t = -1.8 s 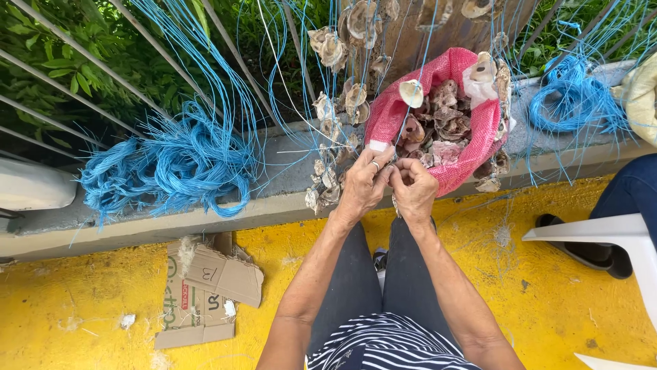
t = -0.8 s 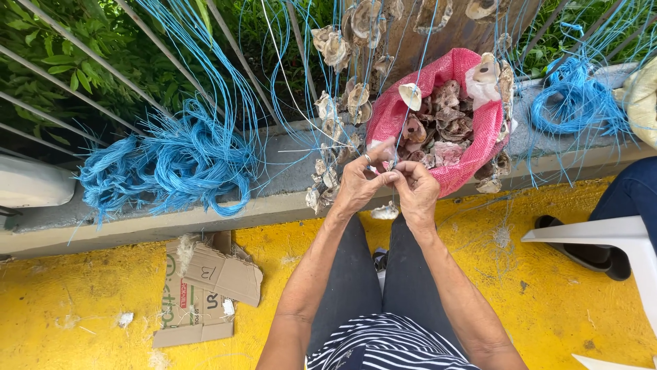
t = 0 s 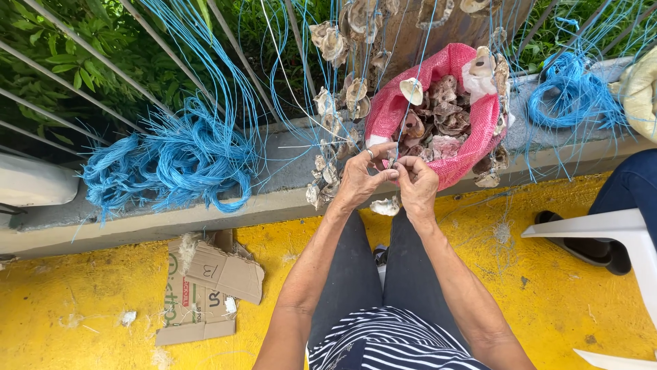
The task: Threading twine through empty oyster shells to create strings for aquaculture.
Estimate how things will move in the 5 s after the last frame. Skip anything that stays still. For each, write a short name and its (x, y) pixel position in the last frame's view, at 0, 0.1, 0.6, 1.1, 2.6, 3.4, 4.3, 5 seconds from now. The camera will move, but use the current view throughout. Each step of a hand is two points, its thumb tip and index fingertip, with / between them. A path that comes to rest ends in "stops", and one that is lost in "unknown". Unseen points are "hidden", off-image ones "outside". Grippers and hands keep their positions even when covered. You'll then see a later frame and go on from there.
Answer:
blue twine strung with oyster shells: (411, 91) (407, 92) (406, 90) (411, 91) (418, 69) (409, 68) (412, 82) (413, 81)
left hand: (399, 176)/(395, 145) (399, 179)/(394, 147) (398, 181)/(392, 153) (397, 184)/(395, 160) (395, 141)/(399, 138) (393, 136)/(397, 132) (387, 174)/(390, 155) (388, 179)/(388, 164)
right hand: (397, 164)/(396, 161) (395, 166)/(395, 163) (394, 174)/(394, 172) (400, 181)/(397, 178) (395, 193)/(387, 192) (396, 179)/(386, 179) (396, 187)/(396, 181) (398, 176)/(397, 171)

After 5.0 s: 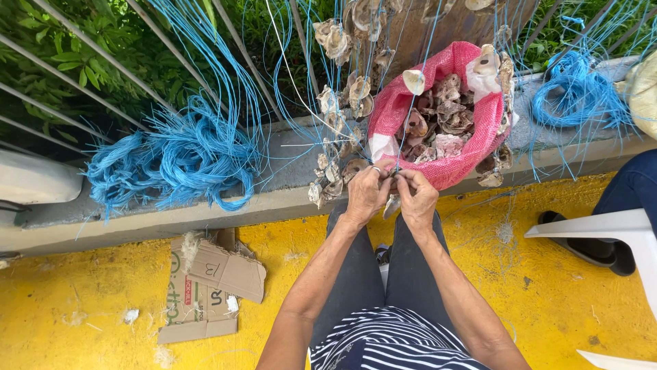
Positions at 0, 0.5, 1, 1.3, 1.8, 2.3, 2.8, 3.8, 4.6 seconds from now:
blue twine strung with oyster shells: (414, 82) (418, 83) (420, 91) (423, 90) (418, 90) (413, 88) (420, 89) (425, 96) (421, 99)
left hand: (389, 179)/(389, 164) (393, 178)/(401, 152) (393, 182)/(403, 154) (392, 188)/(401, 169) (401, 182)/(405, 170) (391, 176)/(394, 168) (395, 174)/(396, 171) (421, 92)/(432, 80) (418, 88)/(428, 80)
right hand: (399, 177)/(398, 172) (404, 178)/(403, 174) (404, 184)/(405, 180) (401, 192)/(402, 189) (397, 203)/(397, 198) (386, 209)/(383, 205) (417, 111)/(411, 102) (424, 99)/(422, 100) (427, 99)/(425, 100)

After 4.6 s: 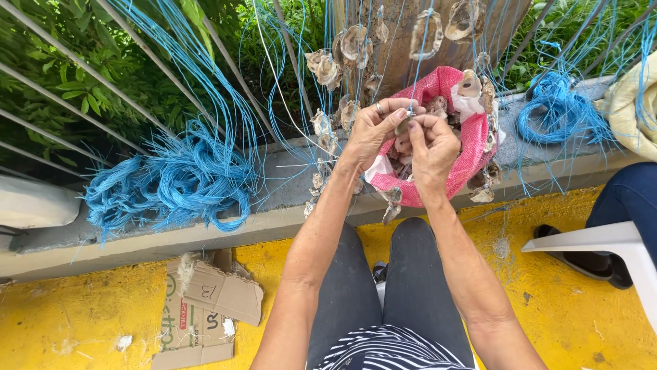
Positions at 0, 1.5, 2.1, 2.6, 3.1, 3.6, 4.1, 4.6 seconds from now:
blue twine strung with oyster shells: (407, 121) (406, 128) (405, 127) (402, 127) (404, 127) (403, 130) (403, 133) (401, 144)
left hand: (403, 112)/(412, 103) (403, 118)/(412, 103) (403, 120)/(412, 107) (398, 115)/(409, 106) (404, 123)/(410, 100) (403, 125)/(407, 100) (407, 131)/(413, 101) (403, 137)/(406, 118)
right hand: (412, 122)/(411, 122) (409, 136)/(407, 136) (409, 136)/(406, 136) (407, 136)/(404, 138) (408, 130)/(407, 129) (406, 140)/(405, 140) (410, 130)/(407, 131) (403, 158)/(402, 155)

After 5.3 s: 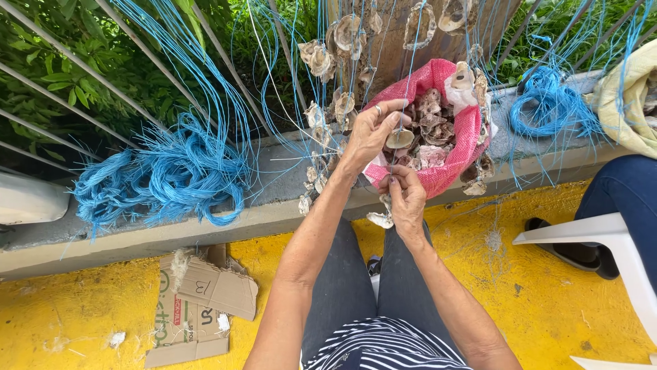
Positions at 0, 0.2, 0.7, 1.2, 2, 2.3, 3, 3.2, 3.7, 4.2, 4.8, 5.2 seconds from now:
blue twine strung with oyster shells: (399, 138) (399, 138) (396, 138) (415, 148) (405, 138) (434, 146) (464, 147) (502, 134) (494, 109) stops
single strand of blue twine: hidden hidden hidden hidden hidden hidden hidden hidden hidden (409, 34) (419, 59) (483, 119)
left hand: (397, 115)/(404, 104) (408, 101)/(414, 86) (404, 93)/(413, 88) (406, 57)/(410, 48) (417, 3)/outside (419, 12)/outside (455, 27)/outside (427, 88)/(431, 76) (402, 183)/(405, 177) (383, 183)/(388, 178) (373, 178)/(372, 165) (445, 188)/(453, 183)
right hand: (392, 177)/(389, 168) (391, 181)/(387, 172) (388, 189)/(383, 184) (416, 205)/(410, 200) (407, 185)/(404, 172) (452, 191)/(441, 185) (481, 192)/(470, 185) (519, 179)/(507, 172) (512, 152)/(517, 130) (405, 100)/(413, 73) (409, 74)/(398, 68) (482, 125)/(471, 118)

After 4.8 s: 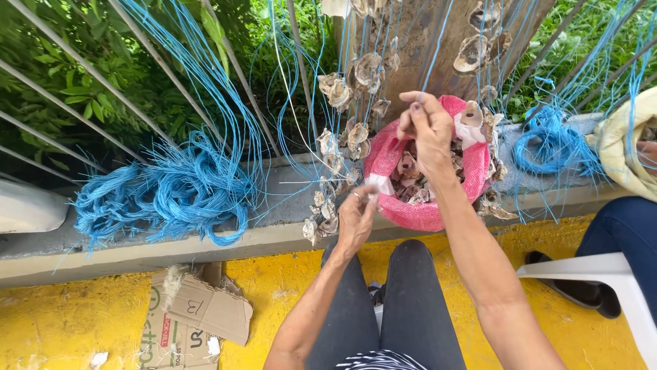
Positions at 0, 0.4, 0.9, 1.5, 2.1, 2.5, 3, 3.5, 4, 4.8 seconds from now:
single strand of blue twine: (424, 90) (483, 149) (570, 208) (576, 281) (526, 258) (532, 232) (530, 234) (536, 234) (534, 234) (528, 228)
large white oyster shell: hidden hidden hidden hidden hidden hidden hidden (401, 165) (441, 162) (447, 177)
left hand: (375, 199)/(375, 186) (445, 213)/(452, 207) (396, 162)/(396, 161) (404, 160)/(412, 143) (414, 151)/(411, 143) (398, 176)/(410, 152) (387, 168)/(401, 153) (379, 168)/(388, 168) (423, 174)/(427, 171) (403, 172)/(401, 154)
right hand: (414, 104)/(404, 98) (482, 155)/(472, 148) (579, 208)/(562, 210) (578, 298)/(566, 292) (524, 271)/(515, 266) (525, 238)/(515, 233) (521, 243)/(514, 239) (528, 243)/(520, 239) (526, 242)/(519, 238) (518, 238)/(510, 233)

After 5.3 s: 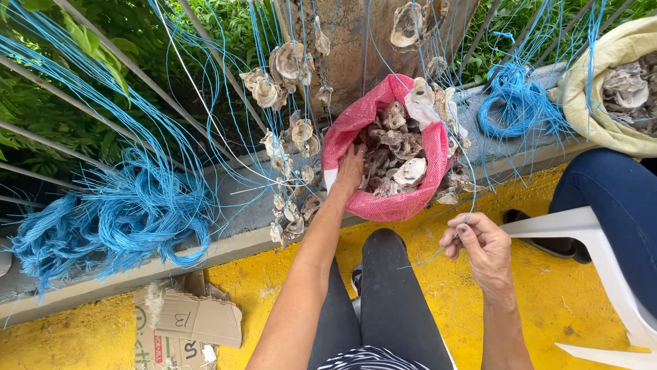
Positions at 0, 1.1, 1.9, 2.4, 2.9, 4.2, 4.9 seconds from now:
single strand of blue twine: (468, 216) (437, 180) (405, 177) (407, 189) (412, 187) (416, 177) (417, 180)
left hand: (362, 167)/(365, 145) (383, 155)/(386, 157) (367, 201)/(367, 172) (380, 207)/(381, 172) (389, 209)/(383, 174) (377, 196)/(373, 181) (386, 191)/(373, 173)
right hand: (461, 227)/(452, 223) (442, 187)/(439, 182) (413, 203)/(408, 188) (411, 212)/(416, 207) (414, 213)/(418, 205) (420, 211)/(425, 206) (417, 213)/(423, 208)

